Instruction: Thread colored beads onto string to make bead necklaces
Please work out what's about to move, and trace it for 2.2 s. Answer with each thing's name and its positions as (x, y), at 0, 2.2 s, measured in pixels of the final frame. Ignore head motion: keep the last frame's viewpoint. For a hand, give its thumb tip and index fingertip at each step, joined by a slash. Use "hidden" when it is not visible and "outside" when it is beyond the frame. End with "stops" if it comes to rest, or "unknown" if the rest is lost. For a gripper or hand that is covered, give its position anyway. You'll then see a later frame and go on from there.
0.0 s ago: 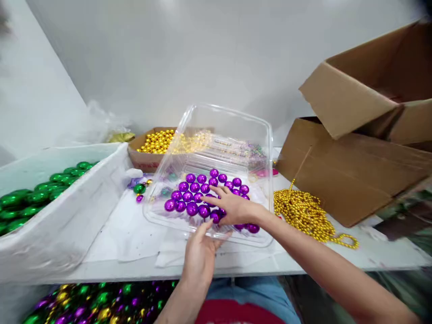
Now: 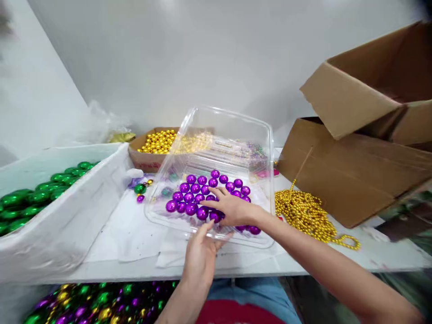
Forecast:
clear plastic tub of purple beads: (212, 180) (130, 169)
left hand: (216, 220)/(214, 216) (140, 214)/(136, 208)
right hand: (220, 221)/(201, 203) (219, 156)/(214, 156)

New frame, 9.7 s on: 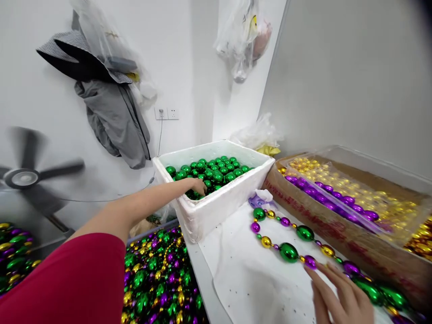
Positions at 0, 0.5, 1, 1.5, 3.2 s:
handful of large green beads: hidden hidden hidden (210, 174) (317, 311)
left hand: (210, 190)/(210, 185) (213, 183)/(210, 177) (215, 181)/(215, 173) (216, 174)/(220, 168) (359, 318)/(351, 295)
right hand: (308, 281)/(299, 261) (234, 171)/(238, 164) (225, 186)/(227, 175) (221, 183)/(225, 171) unknown

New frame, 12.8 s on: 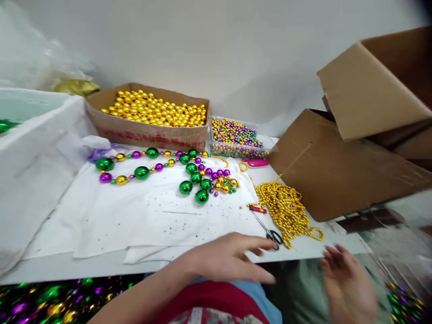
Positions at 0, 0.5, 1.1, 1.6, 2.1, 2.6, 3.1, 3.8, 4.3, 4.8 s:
long thin beading needle: (181, 212) (181, 212) (190, 212) (218, 217) (233, 206) (248, 196) (264, 196) (251, 197) (248, 192) (250, 191)
small green bead: hidden hidden hidden hidden hidden hidden hidden (228, 179) (243, 186) (255, 205)
left hand: (273, 283)/(283, 249) (210, 203)/(208, 200) (180, 213)/(180, 213) (191, 201)/(189, 198) (211, 198)/(212, 186) (240, 192)/(244, 193) (241, 187)/(242, 187) (227, 179)/(229, 177) (236, 182)/(237, 181) (229, 175)/(230, 178)
right hand: (340, 251)/(330, 246) (262, 217)/(259, 220) (205, 216)/(200, 218) (223, 213)/(221, 217) (273, 187)/(269, 184) (253, 202)/(250, 207) (272, 198)/(269, 199) (262, 209)/(257, 208) (252, 201)/(249, 203) (258, 209)/(256, 210)

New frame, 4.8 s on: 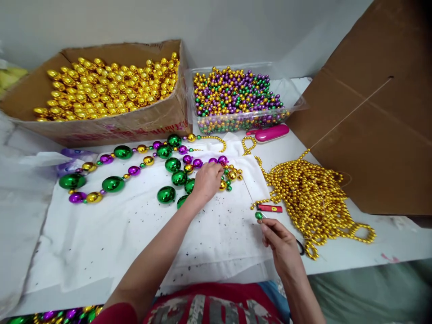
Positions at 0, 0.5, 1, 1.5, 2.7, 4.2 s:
long thin beading needle: (250, 196) (252, 194) (245, 204) (245, 204) (246, 206) (261, 199)
small green bead: (259, 216) (260, 214) (258, 223) (258, 223) (254, 220) (252, 189)
round gold bead: hidden hidden (224, 173) (223, 174) (231, 183) (228, 172)
left hand: (219, 172)/(223, 175) (238, 179)/(238, 173) (221, 171)/(224, 169) (219, 174)/(223, 172) (229, 183)/(233, 177) (230, 170)/(227, 169)
right hand: (262, 226)/(260, 222) (265, 224)/(263, 220) (265, 234)/(261, 230) (265, 235)/(262, 231) (259, 229)/(256, 226) (276, 208)/(274, 211)

